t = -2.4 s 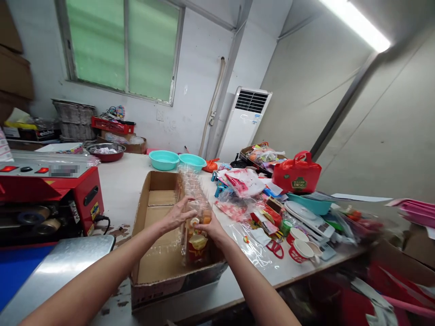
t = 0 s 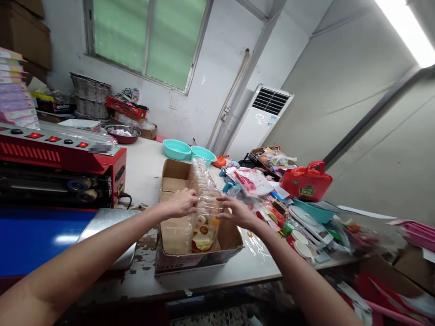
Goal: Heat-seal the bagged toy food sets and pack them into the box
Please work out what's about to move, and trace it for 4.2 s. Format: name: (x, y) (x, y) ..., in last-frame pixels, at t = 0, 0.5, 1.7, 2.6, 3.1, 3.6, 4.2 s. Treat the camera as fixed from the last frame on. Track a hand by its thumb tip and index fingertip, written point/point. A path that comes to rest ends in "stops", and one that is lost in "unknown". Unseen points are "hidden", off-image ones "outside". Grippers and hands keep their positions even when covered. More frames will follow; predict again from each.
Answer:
bagged toy food set with red fries carton: (205, 226) (163, 208) (103, 258) (72, 245) hidden hidden hidden
left hand: (198, 210)/(194, 209) (165, 182)/(165, 157) (98, 194)/(102, 195) (86, 198)/(81, 199) unknown
right hand: (216, 216)/(220, 215) (182, 170)/(189, 173) (121, 199)/(131, 202) (111, 192)/(121, 188) (136, 181)/(143, 181) (214, 205)/(217, 202) (210, 195)/(214, 198)

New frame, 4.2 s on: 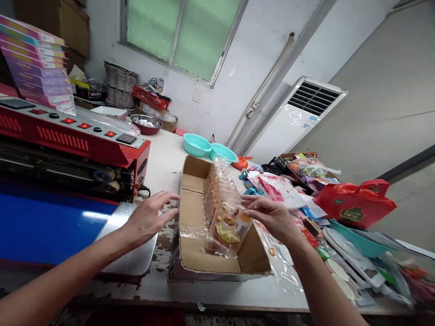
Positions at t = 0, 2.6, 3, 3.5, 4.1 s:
bagged toy food set with red fries carton: hidden (226, 230) (223, 210) (194, 204) (138, 242)
left hand: (180, 208)/(184, 199) (122, 204)/(122, 195) (181, 203)/(185, 189) (175, 186)/(170, 182) (143, 175)/(141, 179)
right hand: (244, 212)/(248, 215) (242, 216)/(246, 216) (245, 198)/(246, 200) (213, 185)/(219, 187) (160, 179)/(166, 183)

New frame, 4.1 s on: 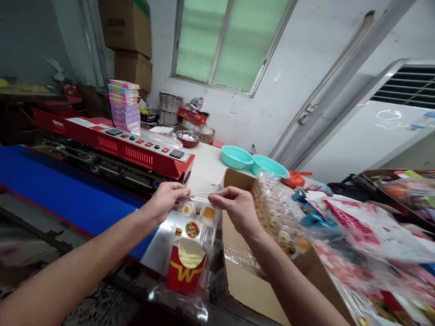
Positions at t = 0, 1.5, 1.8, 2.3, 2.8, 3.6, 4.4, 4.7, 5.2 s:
bagged toy food set with red fries carton: (289, 249) (284, 257) (291, 250) (233, 225) (179, 235) (172, 261) (167, 240) (169, 239) (170, 238)
left hand: (193, 189)/(190, 192) (165, 199)/(163, 188) (199, 216)/(196, 214) (216, 238)/(216, 223) (163, 241)/(166, 232) (149, 262)/(160, 251) (108, 233)/(100, 225) (81, 238)/(74, 230) (112, 246)/(110, 226)
right hand: (209, 195)/(213, 199) (302, 246)/(308, 237) (312, 231)/(321, 238) (279, 192)/(276, 198) (228, 289)/(217, 274) (210, 244)/(204, 232) (199, 230)/(206, 230) (200, 228)/(206, 224) (199, 222)/(200, 215)

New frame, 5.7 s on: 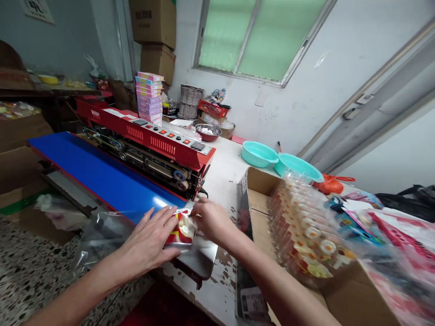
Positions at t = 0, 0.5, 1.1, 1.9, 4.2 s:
bagged toy food set with red fries carton: (182, 228) (191, 225) (193, 228) (180, 248) hidden
bagged toy food set with red fries carton: (322, 258) (322, 258) (322, 258) (322, 258) (351, 268)
left hand: (176, 247)/(180, 220) (179, 248)/(179, 222) (183, 231)/(195, 224) (214, 219)/(213, 219) (191, 197)/(190, 191)
right hand: (198, 213)/(194, 216) (222, 218)/(219, 219) (217, 240)/(223, 212) (209, 243)/(209, 217) (359, 248)/(372, 256)

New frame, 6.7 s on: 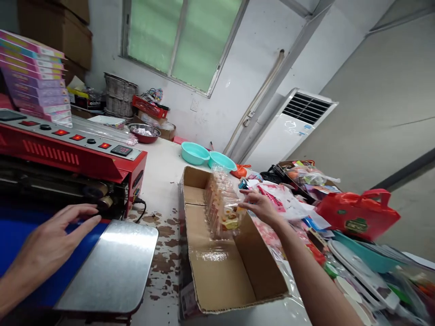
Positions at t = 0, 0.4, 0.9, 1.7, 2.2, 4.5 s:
bagged toy food set with red fries carton: (231, 218) (177, 220) (105, 280) (14, 254) hidden hidden
left hand: (98, 217)/(97, 209) (155, 192)/(156, 178) (126, 204)/(126, 202) (47, 204)/(41, 202) unknown
right hand: (239, 203)/(243, 206) (207, 185)/(211, 186) (137, 210)/(147, 209) (155, 189)/(164, 183) (238, 202)/(243, 203) (236, 200)/(236, 197)

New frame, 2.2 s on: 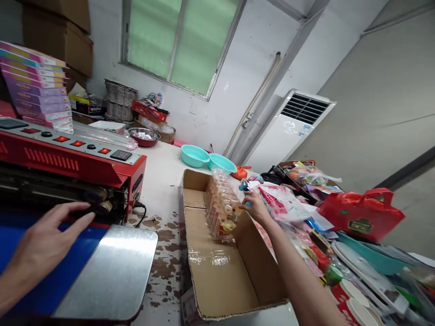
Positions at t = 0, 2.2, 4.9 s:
right hand: (239, 205)/(244, 206) (237, 203)/(237, 200) (231, 196)/(232, 188)

